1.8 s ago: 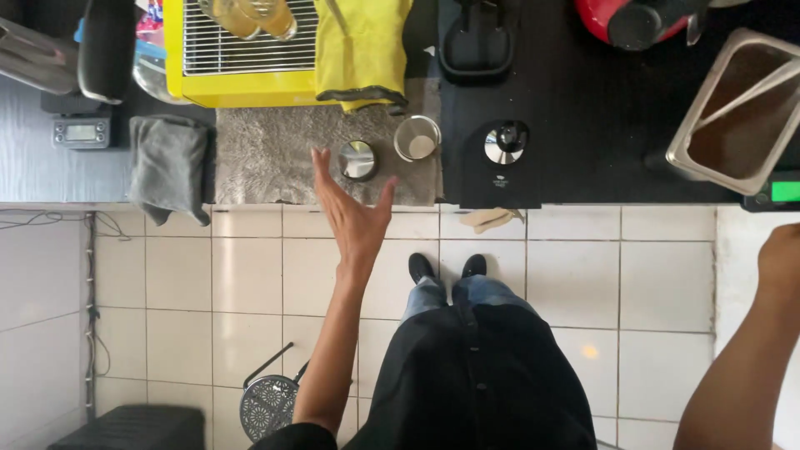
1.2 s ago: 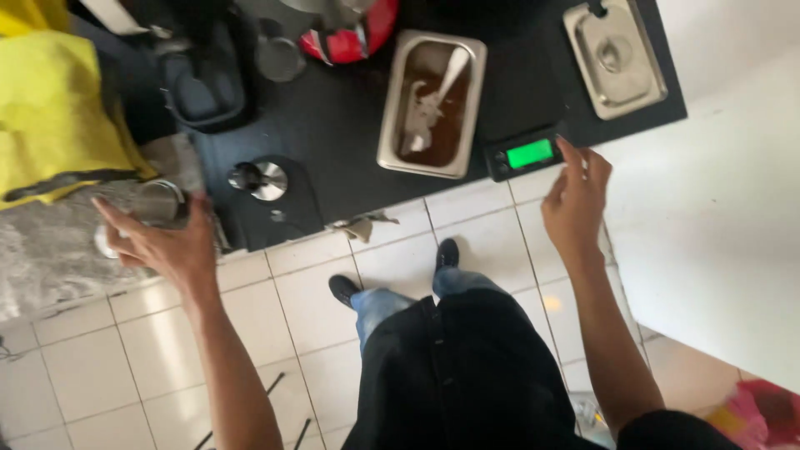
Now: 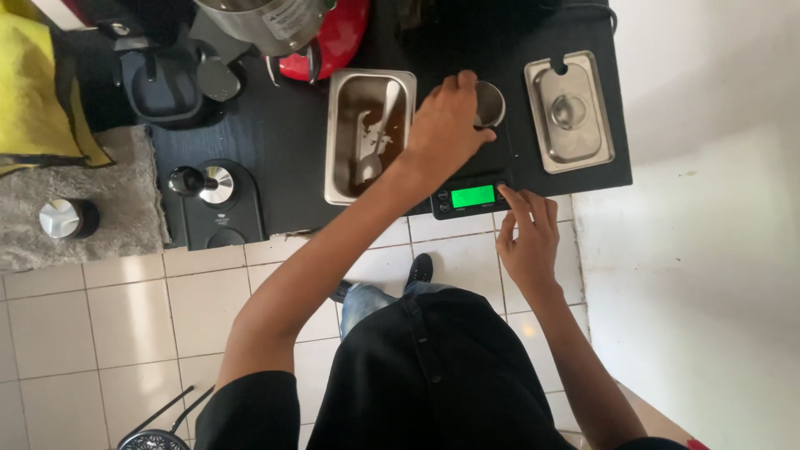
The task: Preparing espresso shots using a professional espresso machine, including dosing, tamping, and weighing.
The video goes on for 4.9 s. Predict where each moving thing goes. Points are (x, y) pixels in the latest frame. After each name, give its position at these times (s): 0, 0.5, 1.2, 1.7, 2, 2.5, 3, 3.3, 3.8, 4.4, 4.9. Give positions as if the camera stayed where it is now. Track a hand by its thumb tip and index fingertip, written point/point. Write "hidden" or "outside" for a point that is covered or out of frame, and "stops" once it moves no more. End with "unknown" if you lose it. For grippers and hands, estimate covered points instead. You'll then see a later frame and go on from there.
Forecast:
small steel dosing cup: (484, 105) (454, 129) stops
rectangular steel coffee grounds pan: (369, 136) (369, 136) (344, 221) (373, 228) (232, 320) (29, 348) (27, 343) outside outside outside (23, 360)
metal spoon: (380, 131) (380, 131) (341, 207) (362, 224) (216, 298) (17, 324) (15, 350) (13, 365) outside outside (82, 380)
left hand: (485, 135)/(470, 87) (450, 204)/(384, 146) (390, 263)/(326, 222) (307, 371)/(243, 271) (130, 412)/(214, 278) (113, 360)/(53, 284) (83, 369)/(69, 279) (50, 390)/outside (12, 407)/outside (39, 375)/outside (70, 369)/(59, 292)
right hand: (513, 214)/(501, 187) (521, 221)/(509, 191) (414, 222)/(444, 176) (395, 208)/(391, 174) (309, 248)/(314, 234) (144, 289)/(114, 263) (204, 240)/(188, 236) (92, 340)/(83, 345) outside (60, 352)/(30, 351) (171, 360)/(155, 344)

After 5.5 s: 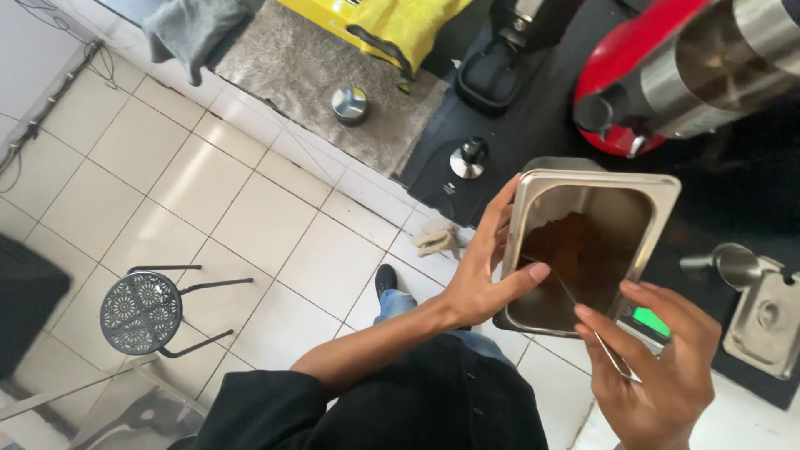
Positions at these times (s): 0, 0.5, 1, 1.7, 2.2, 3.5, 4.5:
rectangular steel coffee grounds pan: (585, 250) (732, 266) (760, 230) (758, 236) (730, 224) (734, 226) (760, 231)
metal spoon: (578, 307) (750, 305) (793, 252) (781, 249) (776, 244) (733, 296) (739, 292)
left hand: (540, 274)/(522, 180) (678, 288)/(688, 191) (702, 227)/(744, 149) (742, 227)/(771, 174) (681, 216)/(739, 154) (674, 242)/(725, 168) (705, 236)/(757, 178)
right hand: (576, 327)/(582, 320) (761, 341)/(766, 354) (788, 288)/(798, 283) (785, 282)/(788, 277) (778, 276)/(777, 269) (727, 328)/(730, 323) (734, 322)/(733, 317)

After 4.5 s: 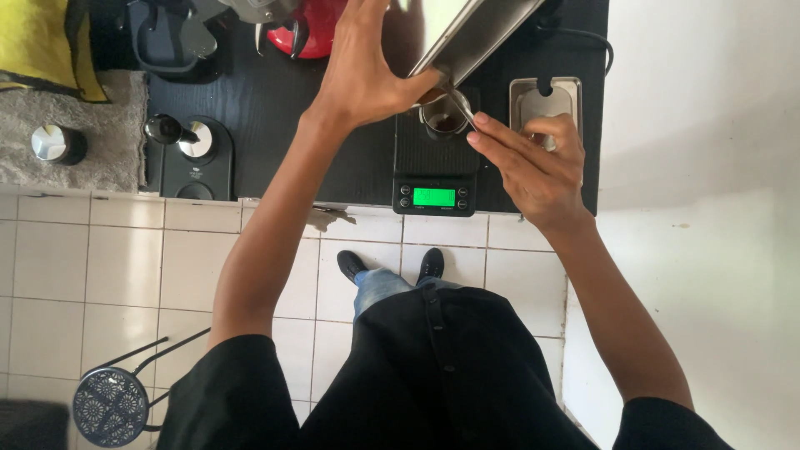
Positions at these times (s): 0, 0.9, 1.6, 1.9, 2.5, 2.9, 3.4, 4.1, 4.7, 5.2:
rectangular steel coffee grounds pan: (456, 35) (478, 26) (480, 30) (477, 31) (478, 23) (477, 20) (479, 31) (463, 38) (484, 31) (484, 34)
metal spoon: (464, 110) (484, 123) (479, 92) (464, 77) (474, 103) (475, 127) (467, 74) (472, 71) (477, 69) (483, 92)
left hand: (428, 72)/outside (438, 62)/outside (446, 54)/outside (453, 52)/outside (452, 53)/outside (451, 57)/outside (450, 70)/outside (434, 106)/outside (445, 103)/outside (452, 109)/outside
right hand: (484, 139)/(470, 137) (506, 159)/(490, 154) (499, 128)/(482, 121) (474, 105)/(466, 97) (489, 134)/(480, 131) (491, 166)/(481, 160) (475, 93)/(468, 85) (454, 91)/(442, 81) (490, 95)/(482, 91) (494, 123)/(486, 120)

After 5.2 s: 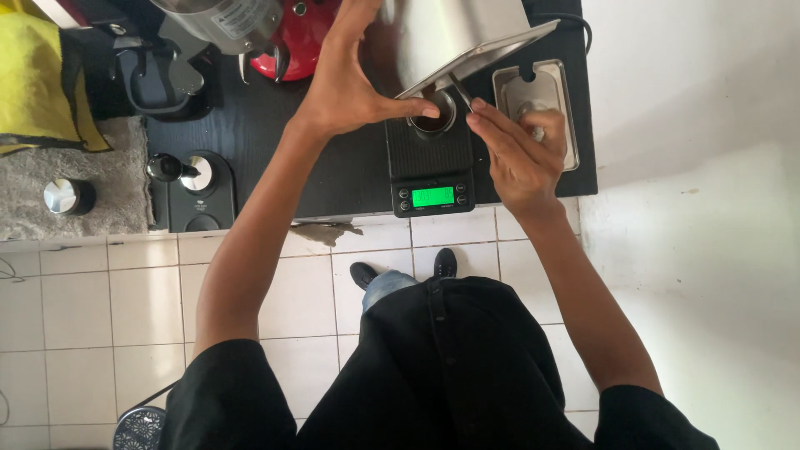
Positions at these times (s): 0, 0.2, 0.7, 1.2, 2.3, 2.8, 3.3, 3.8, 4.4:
rectangular steel coffee grounds pan: (456, 40) (457, 38) (452, 43) (461, 35) (459, 62) (466, 66) (446, 59) (371, 208) (315, 105)
metal spoon: (462, 94) (465, 110) (461, 73) hidden hidden hidden (492, 115) (362, 193) (340, 96)
left hand: (436, 113)/outside (438, 111)/outside (435, 122)/outside (437, 118)/outside (442, 131)/outside (452, 122)/outside (450, 140)/(368, 6) (351, 215)/(342, 205) (309, 89)/(313, 138)
right hand: (477, 121)/(469, 120) (481, 139)/(471, 136) (476, 103)/(458, 101) (451, 106)/(441, 98) (475, 129)/(467, 128) (478, 139)/(471, 136) (496, 141)/(493, 138) (378, 191)/(379, 180) (364, 71)/(371, 35)

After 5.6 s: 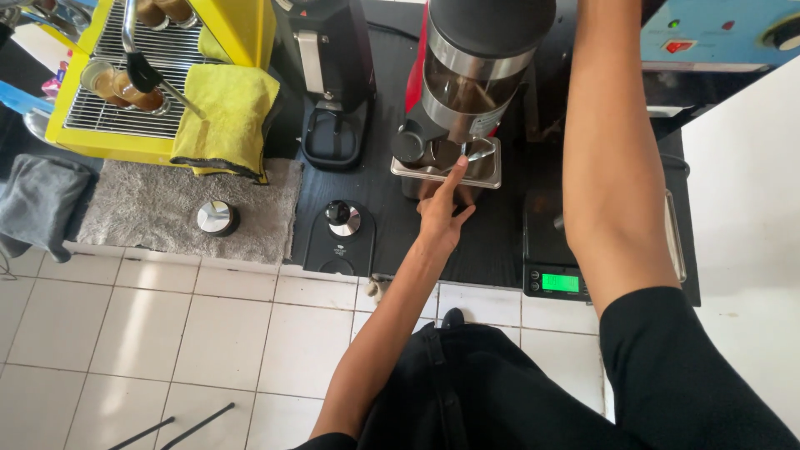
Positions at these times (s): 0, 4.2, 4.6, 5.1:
rectangular steel coffee grounds pan: (446, 167) hidden (237, 132) (237, 132)
left hand: (467, 155)/(436, 195) (155, 324)/(162, 347) (184, 363)/(186, 351) (125, 323)/(134, 334)

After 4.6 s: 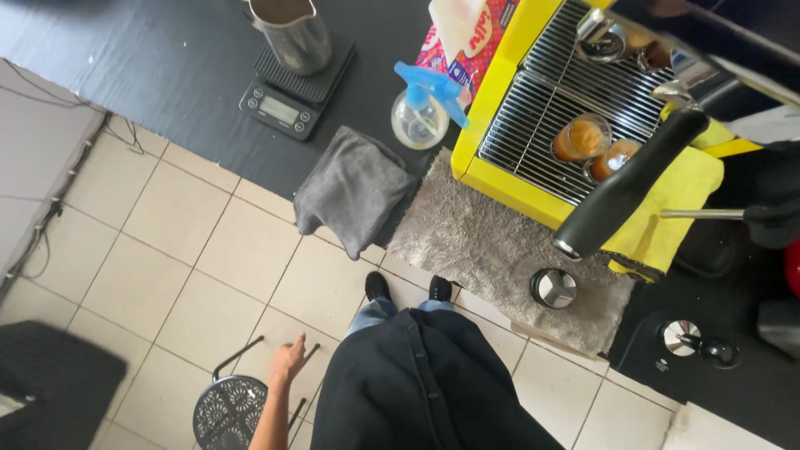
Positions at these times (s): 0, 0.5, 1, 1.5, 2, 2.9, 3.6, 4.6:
shot glass of espresso: (581, 138) (581, 138) (581, 138) (581, 138) (594, 124) (534, 132) (216, 35) outside
shot glass of espresso: (614, 161) (614, 161) (614, 161) (614, 161) (653, 157) (625, 201) (389, 131) (362, 138)
left hand: (306, 348)/(305, 332) (289, 316)/(289, 325) (437, 239)/(443, 227) (570, 172)/(558, 91) (586, 157)/(577, 99) (531, 177)/(541, 115) (264, 89)/(241, 27) (247, 33)/outside

